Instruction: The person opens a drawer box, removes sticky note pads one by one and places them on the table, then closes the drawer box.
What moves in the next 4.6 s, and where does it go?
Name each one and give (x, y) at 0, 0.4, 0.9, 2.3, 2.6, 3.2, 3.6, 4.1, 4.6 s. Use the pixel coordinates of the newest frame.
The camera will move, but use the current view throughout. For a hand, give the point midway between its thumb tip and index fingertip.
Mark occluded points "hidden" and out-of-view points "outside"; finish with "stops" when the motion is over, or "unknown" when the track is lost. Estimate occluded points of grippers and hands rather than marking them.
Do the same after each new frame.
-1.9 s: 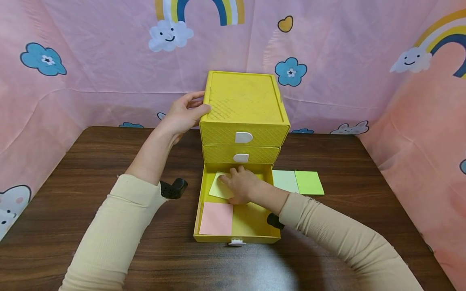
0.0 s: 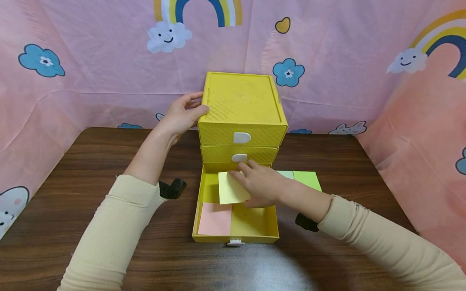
pale yellow sticky note pad: (234, 188) (241, 187) (256, 185) (292, 183) (295, 184) (302, 183) (309, 182) (320, 181) (327, 180)
right hand: (230, 187) (238, 187) (251, 185) (286, 185) (289, 187) (296, 186) (305, 186) (316, 185) (323, 184)

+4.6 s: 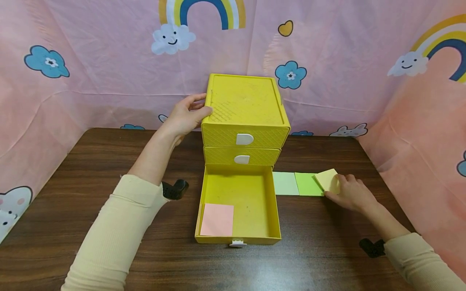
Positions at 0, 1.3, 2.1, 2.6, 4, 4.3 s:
right hand: (324, 185) (328, 185) (324, 184) (325, 184) (302, 177) (294, 178)

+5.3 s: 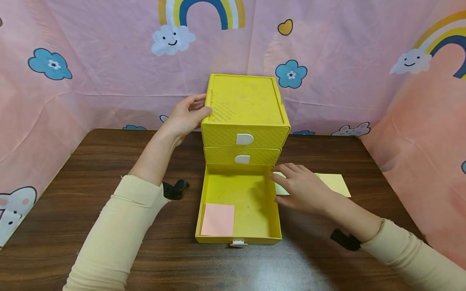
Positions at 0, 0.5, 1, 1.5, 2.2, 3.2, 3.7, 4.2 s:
right hand: (262, 187) (246, 190) (229, 199) (219, 208) (208, 219) (209, 223) (212, 219) (212, 220)

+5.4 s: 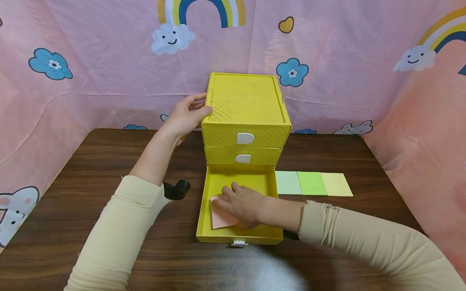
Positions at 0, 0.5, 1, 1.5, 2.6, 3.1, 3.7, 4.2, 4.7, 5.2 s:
pink sticky note pad: (226, 211) (233, 206) (242, 203) (251, 200) (272, 198) (284, 194) (300, 188) (308, 182) (322, 181) (329, 183)
right hand: (217, 213) (224, 209) (234, 207) (243, 205) (263, 202) (276, 197) (290, 192) (299, 187) (312, 184) (319, 186)

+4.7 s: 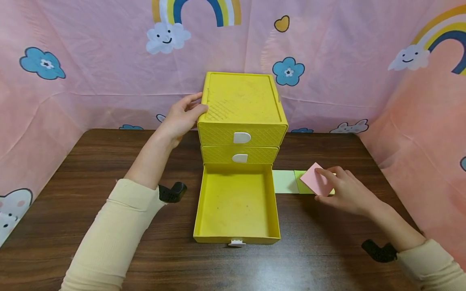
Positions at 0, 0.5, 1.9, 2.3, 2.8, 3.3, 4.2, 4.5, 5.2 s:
pink sticky note pad: (318, 180) (325, 181) (350, 180) (356, 181) stops
right hand: (309, 184) (315, 185) (342, 183) (347, 182) stops

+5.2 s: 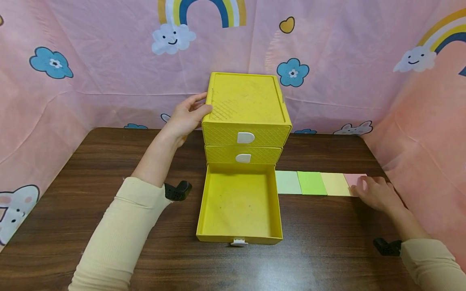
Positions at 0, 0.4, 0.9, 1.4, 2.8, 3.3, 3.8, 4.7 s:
right hand: (349, 181) (346, 178) (335, 174) (321, 173) (278, 192) (265, 206) (250, 225) (228, 248)

